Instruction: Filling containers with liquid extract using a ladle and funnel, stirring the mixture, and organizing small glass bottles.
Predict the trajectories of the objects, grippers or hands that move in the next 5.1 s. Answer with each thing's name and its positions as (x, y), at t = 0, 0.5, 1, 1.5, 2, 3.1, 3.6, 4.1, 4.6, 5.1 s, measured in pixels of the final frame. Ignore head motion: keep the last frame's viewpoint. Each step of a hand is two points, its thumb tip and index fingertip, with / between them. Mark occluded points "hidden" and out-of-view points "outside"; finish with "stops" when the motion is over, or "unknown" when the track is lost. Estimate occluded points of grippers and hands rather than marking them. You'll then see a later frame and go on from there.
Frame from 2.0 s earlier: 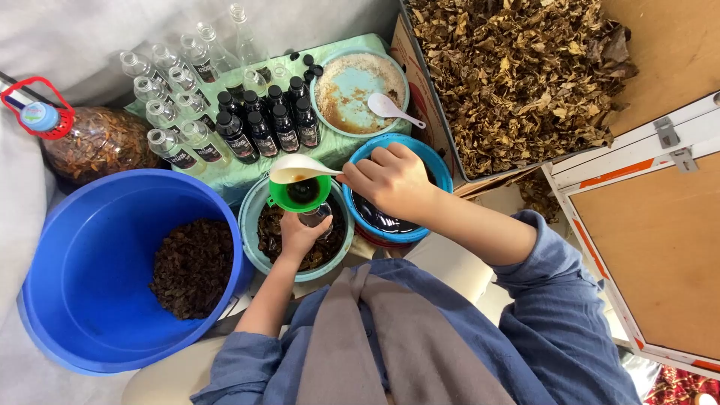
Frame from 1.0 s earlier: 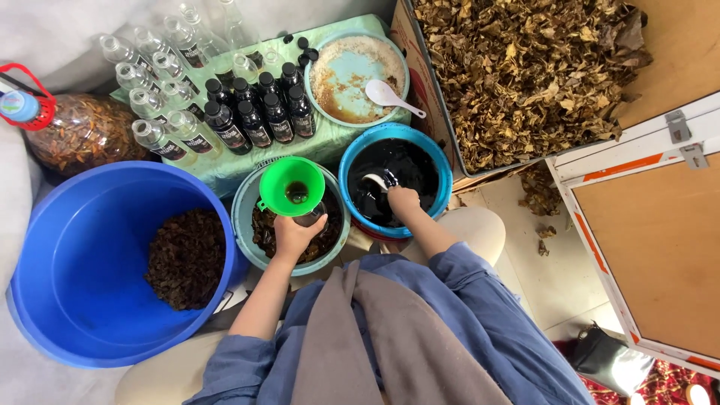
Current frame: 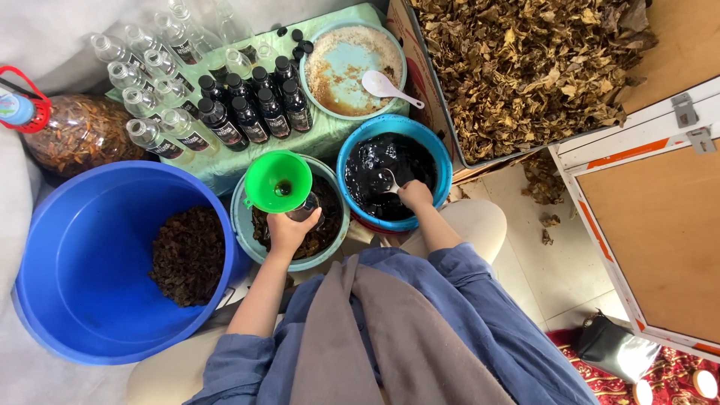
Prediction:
cream plastic ladle: (388, 182) (395, 149) (392, 167) (345, 135) (295, 161) (308, 156) (399, 175) (411, 179) (389, 168) (395, 175)
green plastic funnel: (278, 182) (280, 179) (285, 181) (291, 176) (291, 188) (292, 187) (288, 180) (285, 187) (281, 188) (280, 189)
right hand: (401, 188)/(402, 191) (419, 156)/(418, 162) (417, 171)/(418, 185) (396, 123)/(404, 136) (340, 149)/(350, 149) (358, 166)/(361, 164) (413, 188)/(419, 190) (427, 185)/(426, 189) (401, 183)/(402, 179) (410, 192)/(408, 190)

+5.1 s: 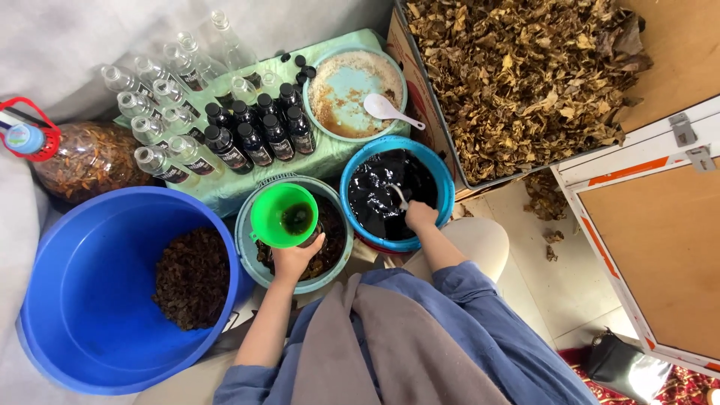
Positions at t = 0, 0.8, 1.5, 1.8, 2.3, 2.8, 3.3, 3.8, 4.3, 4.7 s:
cream plastic ladle: (398, 196) (400, 202) (401, 184) (386, 198) (387, 201) (388, 170) (398, 182) (400, 196) (366, 163) (308, 189)
green plastic funnel: (285, 215) (288, 227) (285, 229) (284, 231) (280, 226) (281, 214) (290, 209) (290, 205) (298, 203) (307, 212)
left hand: (323, 238)/(300, 216) (331, 244)/(315, 234) (330, 246)/(310, 235) (330, 245)/(306, 233) (327, 243)/(305, 230) (318, 237)/(297, 220) (321, 237)/(296, 216) (324, 234)/(297, 213) (328, 235)/(300, 209) (331, 235)/(305, 207)
right hand: (414, 213)/(411, 210) (405, 211)/(406, 206) (415, 205)/(409, 196) (395, 205)/(397, 205) (396, 206)/(397, 202) (416, 175)/(415, 173) (429, 187)/(427, 187) (430, 200)/(426, 202) (412, 151)/(405, 155) (353, 174)/(348, 167)

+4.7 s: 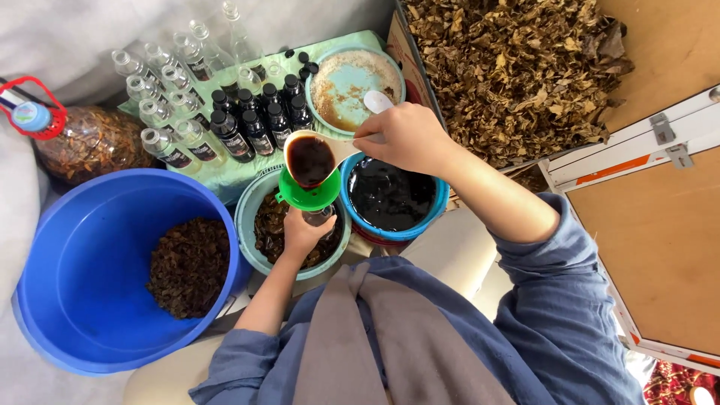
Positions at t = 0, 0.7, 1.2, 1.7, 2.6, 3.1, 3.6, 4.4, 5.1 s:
cream plastic ladle: (317, 155) (310, 161) (307, 173) (383, 162) (392, 194) (389, 193) (390, 154) (382, 165) (391, 169)
green plastic funnel: (309, 194) (309, 193) (305, 194) (302, 190) (292, 196) (286, 199) (289, 191) stops
small labelled glass bottle: (318, 215) (318, 218) (316, 218) (315, 220) (310, 224) stops
left hand: (332, 216)/(308, 188) (333, 220)/(310, 195) (333, 221)/(307, 196) (332, 224)/(308, 203) (325, 226)/(302, 204) (322, 227)/(299, 205) (320, 222)/(299, 203) stops
right hand: (360, 142)/(355, 136) (357, 156)/(357, 154) (356, 175)/(358, 172) (405, 174)/(404, 167) (409, 206)/(407, 207) (404, 202)/(403, 198) (414, 162)/(411, 163) (411, 171)/(407, 172) (422, 175)/(416, 178)

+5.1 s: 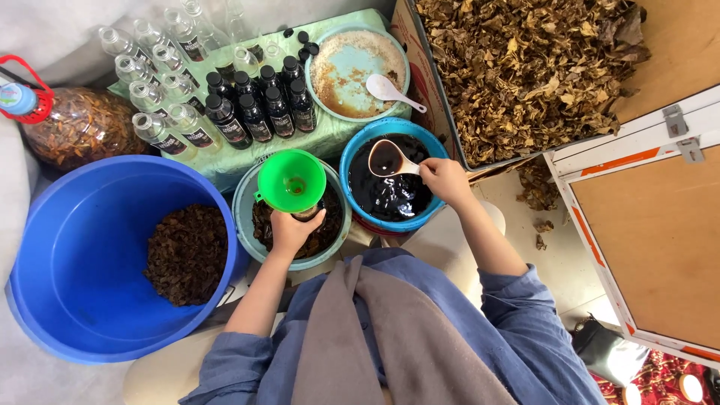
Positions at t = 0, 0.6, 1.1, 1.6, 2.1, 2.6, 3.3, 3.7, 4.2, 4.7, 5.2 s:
cream plastic ladle: (391, 161) (394, 158) (319, 152) (302, 154) (296, 166) (298, 171) (377, 136) (378, 195) (387, 180) (403, 151) (396, 140)
right hand: (423, 167)/(417, 170) (427, 159)/(426, 164) (361, 141)/(365, 139) (345, 144)/(350, 144) (346, 160)/(349, 161) (347, 172)/(354, 171) (399, 158)/(396, 155) (399, 207)/(394, 198) (402, 197)/(401, 192) (426, 167)/(427, 158) (425, 149)/(432, 140)

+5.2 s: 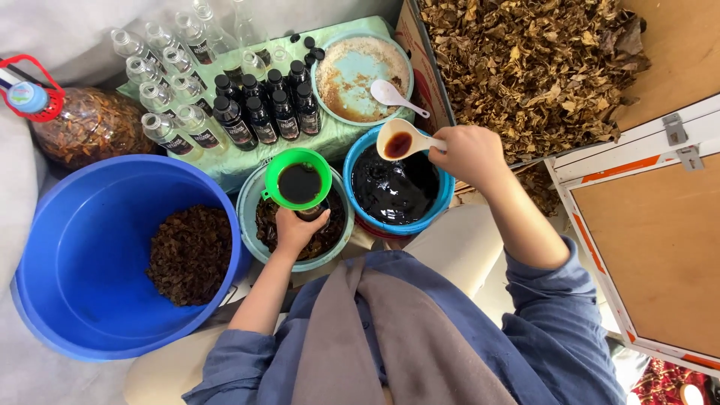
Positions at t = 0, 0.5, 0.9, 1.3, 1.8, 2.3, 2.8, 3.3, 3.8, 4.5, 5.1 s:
cream plastic ladle: (403, 141) (316, 157) (299, 173) (294, 167) (290, 168) (292, 173) (293, 174) (393, 177) (391, 176) (328, 146) (302, 164)
green plastic funnel: (298, 179) (300, 191) (299, 190) (299, 185) (298, 187) (299, 188) (294, 182) (289, 192) (284, 192) (300, 185) (301, 192)
left hand: (326, 212)/(303, 187) (332, 212)/(304, 186) (330, 211)/(303, 187) (330, 212)/(303, 188) (328, 213)/(301, 187) (327, 215)/(302, 191) (327, 215)/(302, 192) (319, 217)/(301, 202) (316, 218)/(298, 205) (328, 214)/(303, 188) (328, 213)/(301, 185)
right hand: (431, 150)/(438, 142) (363, 161)/(363, 152) (349, 174)/(350, 173) (344, 174)/(345, 170) (341, 171)/(344, 169) (343, 175)/(344, 172) (351, 174)/(348, 172) (411, 197)/(408, 193) (406, 190)/(408, 189) (382, 154)/(377, 137) (359, 164)/(349, 151)

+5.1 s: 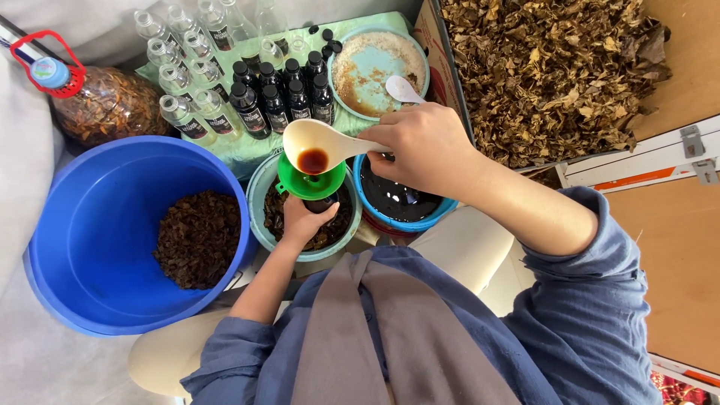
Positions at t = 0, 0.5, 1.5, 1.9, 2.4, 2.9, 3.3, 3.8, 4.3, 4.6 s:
cream plastic ladle: (322, 146) (319, 147) (404, 168) (379, 188) (338, 215) (319, 176) stops
green plastic funnel: (312, 181) (312, 181) (282, 197) (277, 201) (275, 200) (275, 202) (267, 191) (263, 197) (310, 128) (402, 158)
small labelled glass bottle: (321, 204) (321, 204) hidden hidden hidden hidden hidden hidden (289, 208) (289, 207)
left hand: (338, 203)/(312, 175) (337, 204)/(313, 176) (318, 217)/(303, 208) (316, 218)/(298, 207) (309, 213)/(291, 202) (312, 218)/(290, 202) (310, 211)/(287, 191) (311, 209)/(284, 186) (309, 215)/(288, 192) (308, 212)/(289, 191)
right hand: (374, 153)/(366, 140) (371, 157)/(364, 141) (413, 206)/(413, 184) (389, 218)/(385, 203) (356, 229)/(356, 222) (290, 178)/(285, 120) (296, 212)/(235, 173) (291, 218)/(222, 175) (320, 173)/(277, 83) (397, 175)/(404, 131)

